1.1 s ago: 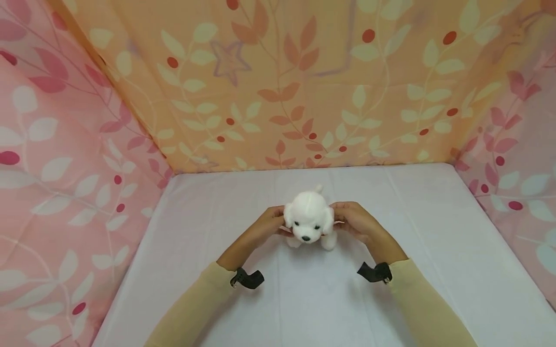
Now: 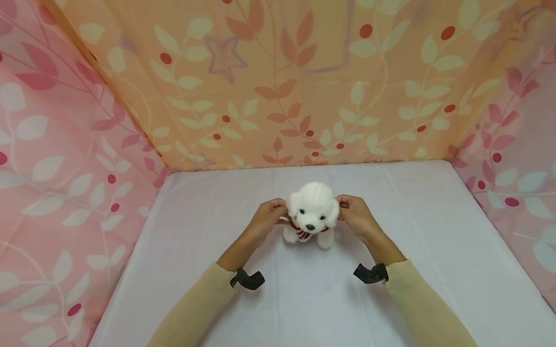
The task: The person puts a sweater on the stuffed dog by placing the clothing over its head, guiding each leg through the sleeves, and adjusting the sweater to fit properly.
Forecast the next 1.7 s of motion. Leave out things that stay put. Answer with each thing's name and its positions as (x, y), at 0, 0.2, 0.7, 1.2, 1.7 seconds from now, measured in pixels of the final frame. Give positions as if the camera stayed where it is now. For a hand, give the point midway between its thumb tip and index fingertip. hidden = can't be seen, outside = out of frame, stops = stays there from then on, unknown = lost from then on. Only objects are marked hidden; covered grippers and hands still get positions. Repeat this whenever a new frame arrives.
left hand: (290, 212) (293, 221) (298, 223) (298, 236) (298, 233)
right hand: (331, 207) (329, 211) (323, 221) (323, 233) (325, 233)

